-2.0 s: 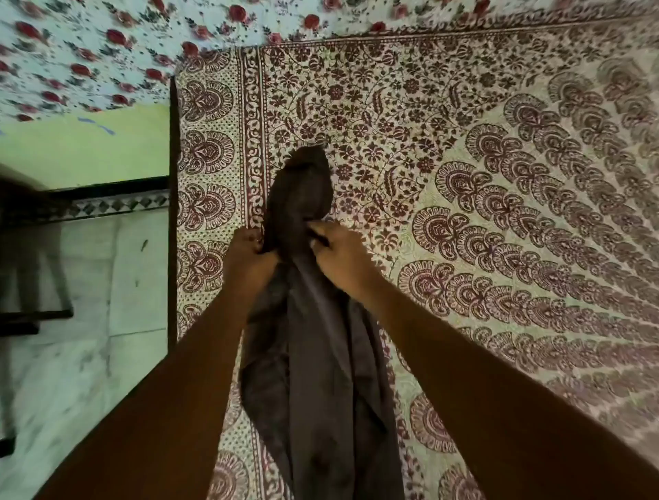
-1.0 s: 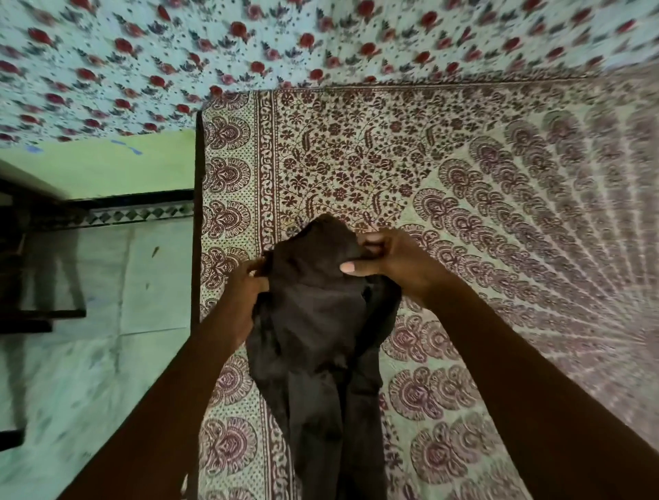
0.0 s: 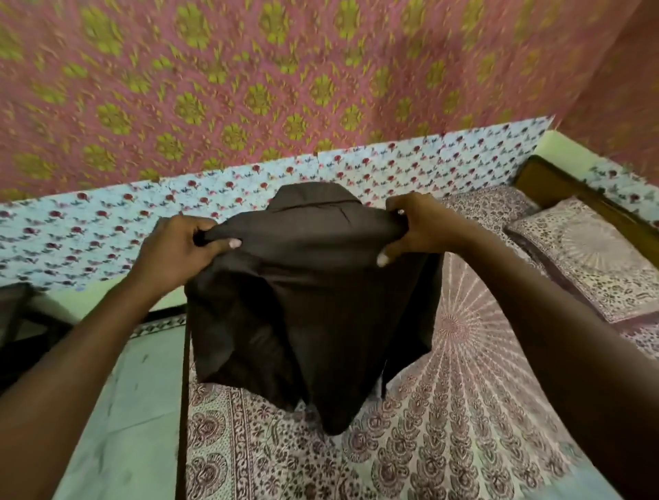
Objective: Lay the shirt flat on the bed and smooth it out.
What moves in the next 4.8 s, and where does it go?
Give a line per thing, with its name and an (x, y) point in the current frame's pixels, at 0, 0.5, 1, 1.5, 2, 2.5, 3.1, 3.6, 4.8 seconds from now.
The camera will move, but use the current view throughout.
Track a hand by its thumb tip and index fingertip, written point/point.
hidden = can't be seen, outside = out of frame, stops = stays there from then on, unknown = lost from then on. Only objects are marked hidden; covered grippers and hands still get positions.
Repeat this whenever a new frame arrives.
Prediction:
dark brown long-sleeved shirt: (319, 294) (424, 283) (470, 328) (507, 460) (507, 420) (481, 334) (430, 322) (403, 315) (394, 311)
left hand: (245, 234)/(232, 247) (303, 243)/(297, 246) (300, 262)/(304, 275) (356, 425)/(367, 429) (385, 320)/(385, 329) (371, 275)/(366, 283) (344, 273)/(336, 276) (344, 272)/(337, 280) (359, 261)/(348, 264)
right hand: (376, 260)/(385, 229) (530, 197)/(549, 196) (573, 205)/(585, 202) (642, 324)/outside (625, 260)/(650, 268) (533, 246)/(533, 245) (454, 255)/(452, 254) (426, 260)/(423, 256) (388, 261)/(392, 256)

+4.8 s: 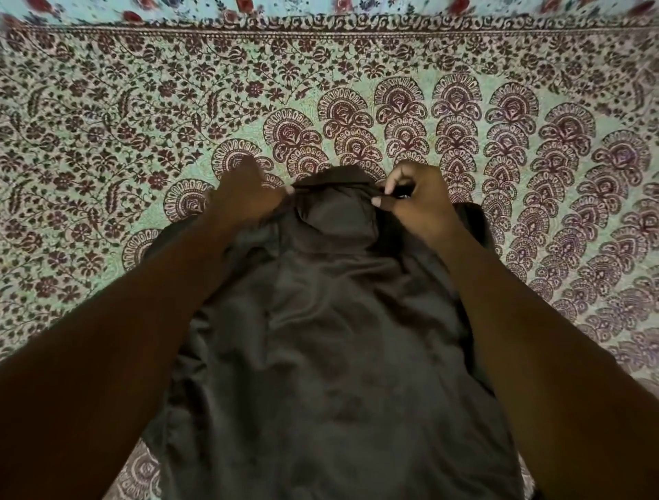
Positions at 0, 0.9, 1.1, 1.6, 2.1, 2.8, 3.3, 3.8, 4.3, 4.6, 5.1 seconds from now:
dark brown long-sleeved shirt: (335, 356) (357, 343) (352, 338) (341, 364) (336, 398) (346, 448) (339, 468) (336, 467) (315, 497) (323, 484) outside
left hand: (292, 184)/(264, 181) (322, 251)/(311, 206) (321, 249)/(309, 204) (312, 270)/(299, 229) (255, 353)/(228, 304) (292, 471)/(278, 418) (143, 481)/(141, 459) (150, 431)/(144, 424) outside (134, 444)/(134, 453) outside/(22, 493)
right hand: (374, 201)/(389, 194) (396, 240)/(415, 203) (373, 230)/(395, 196) (384, 272)/(401, 229) (399, 302)/(437, 267) (325, 473)/(333, 418) outside/(346, 447) outside/(307, 446) outside/(307, 446) outside/(306, 447) outside/(307, 446)

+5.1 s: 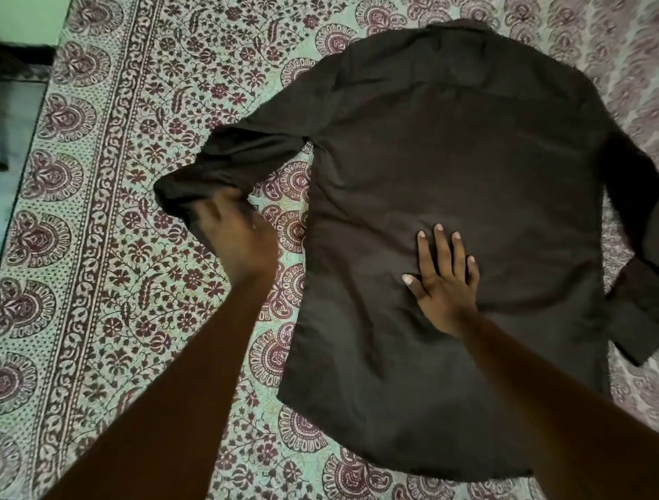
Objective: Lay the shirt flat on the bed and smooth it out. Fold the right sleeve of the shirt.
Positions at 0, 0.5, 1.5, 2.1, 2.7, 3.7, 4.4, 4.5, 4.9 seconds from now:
dark brown long-sleeved shirt: (451, 242) (457, 250) (459, 265) (466, 268) (469, 263) (471, 246) (622, 245) outside outside
left hand: (250, 215)/(230, 202) (323, 303)/(295, 291) (393, 433)/(367, 332) (397, 449)/(349, 355) (453, 462)/(399, 360) (525, 417)/(509, 358) outside outside outside
right hand: (408, 273)/(424, 235) (412, 318)/(427, 282) (500, 372)/(530, 336) (483, 405)/(523, 355) (524, 446)/(544, 394) (605, 426)/(602, 390) outside outside outside

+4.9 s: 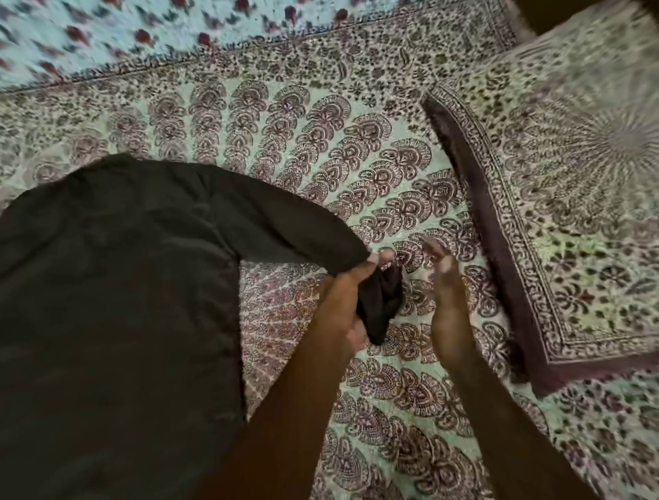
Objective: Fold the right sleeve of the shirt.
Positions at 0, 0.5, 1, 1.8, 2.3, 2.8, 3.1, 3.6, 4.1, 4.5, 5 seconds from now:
dark brown long-sleeved shirt: (129, 325) (131, 301) (205, 263) (226, 261) (138, 285) (112, 287) (114, 285) (115, 289) (168, 263) (190, 247) (205, 241)
left hand: (379, 261)/(389, 259) (373, 239)/(376, 231) (369, 261)/(346, 275) (412, 230)/(402, 203) (198, 224)/(175, 204) (196, 231)/(182, 207) (206, 230)/(183, 206) (204, 230)/(186, 206) (340, 236)/(323, 202) (346, 238)/(326, 201) (348, 237)/(327, 201)
right hand: (434, 255)/(421, 236) (423, 309)/(423, 302) (496, 207)/(505, 214) (456, 232)/(449, 212) (272, 211)/(278, 193) (248, 220)/(247, 191) (292, 186)/(313, 168) (323, 217)/(338, 185) (353, 221)/(364, 190) (410, 227)/(423, 189) (436, 235)/(447, 209)

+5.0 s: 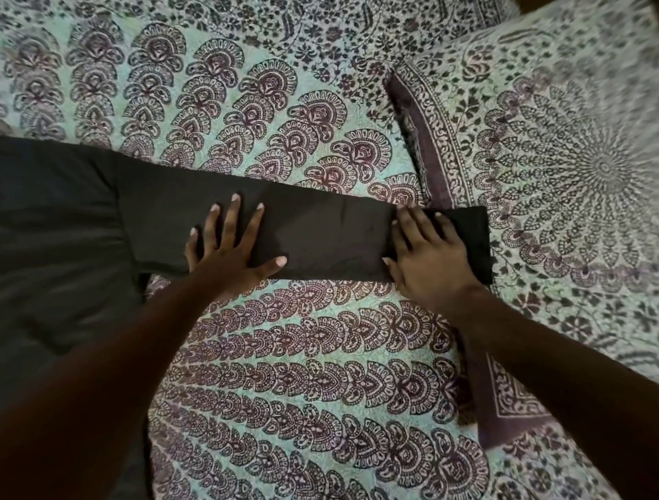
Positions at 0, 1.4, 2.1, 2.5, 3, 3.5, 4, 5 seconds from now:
dark brown long-sleeved shirt: (77, 273) outside outside outside outside outside outside outside
left hand: (286, 258)/(262, 207) (63, 458)/(29, 407) outside/(32, 480) outside/(21, 490) outside outside outside outside
right hand: (391, 257)/(405, 223) (105, 404)/(61, 353) (43, 413)/(33, 349) outside/(87, 481) outside/(85, 499) outside outside outside

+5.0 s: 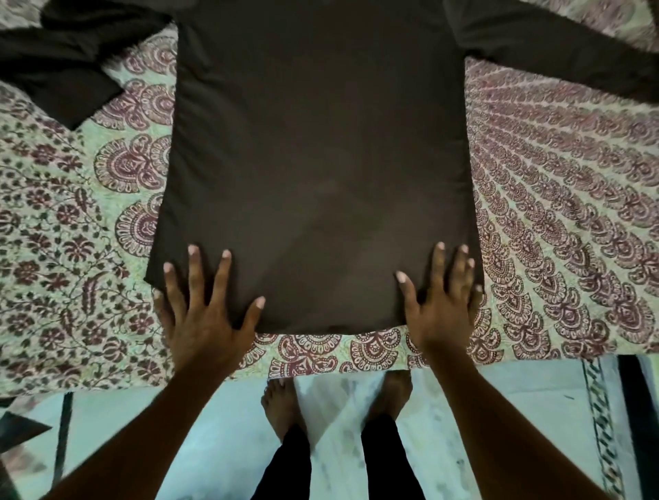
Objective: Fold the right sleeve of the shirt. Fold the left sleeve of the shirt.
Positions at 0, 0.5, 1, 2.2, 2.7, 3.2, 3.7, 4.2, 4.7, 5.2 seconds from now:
dark brown long-sleeved shirt: (321, 139) (315, 138) (306, 126) (307, 73) (294, 67) (265, 47) (255, 35) outside outside (195, 2)
left hand: (259, 300)/(221, 256) (202, 313)/(170, 275) (173, 285)/(157, 248) (191, 153)/(174, 106) (190, 148)/(174, 103) (112, 49)/(113, 22) (84, 37)/(58, 33) (9, 24)/outside outside (19, 34)/(7, 21)
right hand: (403, 277)/(442, 248) (270, 294)/(261, 251) (206, 254)/(206, 204) (202, 97)/(189, 67) (189, 74)/(184, 39) (165, 27)/outside (147, 21)/(163, 0) outside/(53, 7) outside outside

